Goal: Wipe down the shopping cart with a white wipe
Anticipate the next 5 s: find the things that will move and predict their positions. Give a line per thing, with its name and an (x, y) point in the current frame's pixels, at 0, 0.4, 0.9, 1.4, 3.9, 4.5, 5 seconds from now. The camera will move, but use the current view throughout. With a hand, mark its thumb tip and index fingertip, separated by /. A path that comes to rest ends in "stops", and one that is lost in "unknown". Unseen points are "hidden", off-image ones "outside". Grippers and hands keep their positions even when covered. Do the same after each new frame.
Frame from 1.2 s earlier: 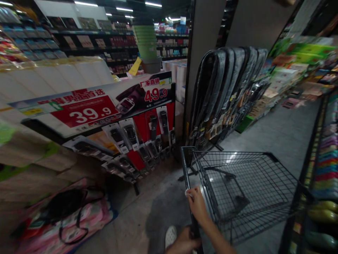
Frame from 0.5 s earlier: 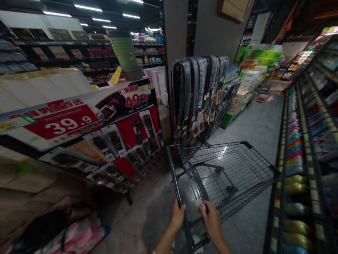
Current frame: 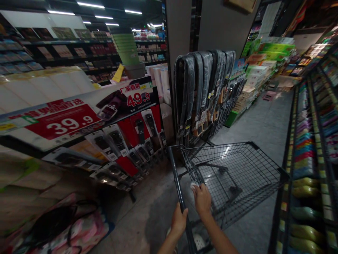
black wire shopping cart: (221, 181) (221, 182) (218, 183) (219, 181) (230, 180) (222, 181) (215, 183)
white wipe: (194, 186) (193, 184) (203, 214) (200, 205) (201, 210) (204, 213) (210, 206)
right hand: (195, 189)/(193, 187) (194, 186)/(192, 186) (206, 218)/(203, 218) (203, 209)/(201, 208) (205, 212)/(201, 215) (206, 219)/(204, 217) (211, 208)/(209, 212)

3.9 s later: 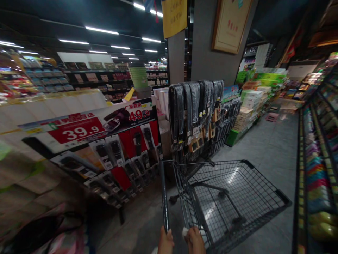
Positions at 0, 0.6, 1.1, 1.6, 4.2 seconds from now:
black wire shopping cart: (219, 199) (210, 200) (203, 201) (204, 202) (204, 207)
white wipe: (185, 231) (189, 236) (194, 227) (182, 216) (174, 182)
right hand: (189, 234)/(185, 238) (190, 244)/(188, 241) (194, 228)/(193, 234) (180, 209)/(182, 213) (170, 183)/(174, 180)

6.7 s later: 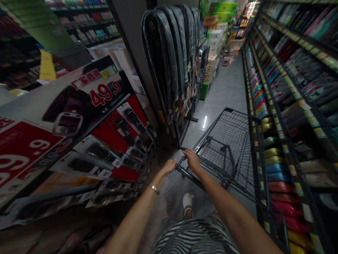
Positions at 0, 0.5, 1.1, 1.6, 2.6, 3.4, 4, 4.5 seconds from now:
black wire shopping cart: (223, 152) (225, 153) (229, 157) (228, 157) (231, 157) (233, 157) (239, 159) (239, 157)
white wipe: (184, 152) (180, 168) (216, 193) (198, 183) (195, 181) (272, 227) (235, 206) (286, 212)
left hand: (181, 163)/(179, 162) (182, 167)/(180, 163) (191, 182)/(193, 175) (192, 182)/(192, 175) (195, 184)/(193, 179) (193, 184)/(196, 179) (196, 180)/(195, 180) (195, 177)/(196, 173)
right hand: (180, 156)/(181, 152) (179, 170)/(180, 168) (214, 197)/(213, 191) (197, 191)/(195, 187) (199, 186)/(194, 180) (274, 231)/(266, 222) (241, 211)/(232, 206) (292, 219)/(283, 211)

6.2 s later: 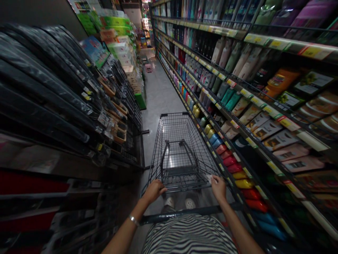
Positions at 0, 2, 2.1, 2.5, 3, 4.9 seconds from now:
white wipe: (210, 178) (194, 171) (186, 174) (183, 170) (174, 170) (195, 184)
left hand: (167, 189)/(163, 189) (168, 179)/(167, 174) (168, 179)/(167, 174) (168, 179)/(166, 174) (167, 180)/(165, 176) unknown
right hand: (209, 175)/(211, 174) (191, 168)/(193, 165) (187, 169)/(189, 166) (184, 169)/(183, 167) (167, 176)/(168, 173) (190, 181)/(192, 179)

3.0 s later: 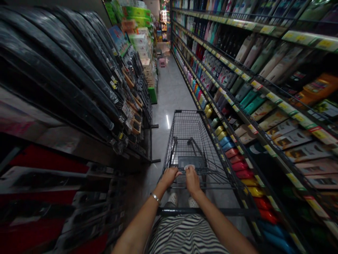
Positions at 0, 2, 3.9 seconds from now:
white wipe: (189, 167) (208, 184) hidden
right hand: (181, 172)/(182, 169) (203, 179)/(205, 179) unknown

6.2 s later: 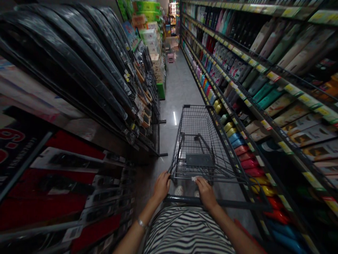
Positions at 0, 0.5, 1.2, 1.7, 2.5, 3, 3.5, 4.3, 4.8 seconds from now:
white wipe: (194, 179) (174, 177) (172, 177) (195, 181) (243, 180) (221, 180) (247, 171) (233, 150) (241, 169)
left hand: (168, 180)/(171, 175) (167, 184)/(169, 172) (170, 186)/(171, 173) (170, 185)/(171, 172) (173, 181)/(175, 170) (189, 185)/(193, 174) (188, 184)/(193, 174) (190, 185)/(193, 175) (191, 184)/(193, 175)
right hand: (199, 186)/(192, 181) (176, 181)/(171, 177) (176, 180)/(169, 177) (198, 186)/(193, 183) (249, 188)/(240, 184) (230, 186)/(221, 182) (251, 177)/(245, 174) (232, 151)/(233, 149) (239, 169)/(240, 169)

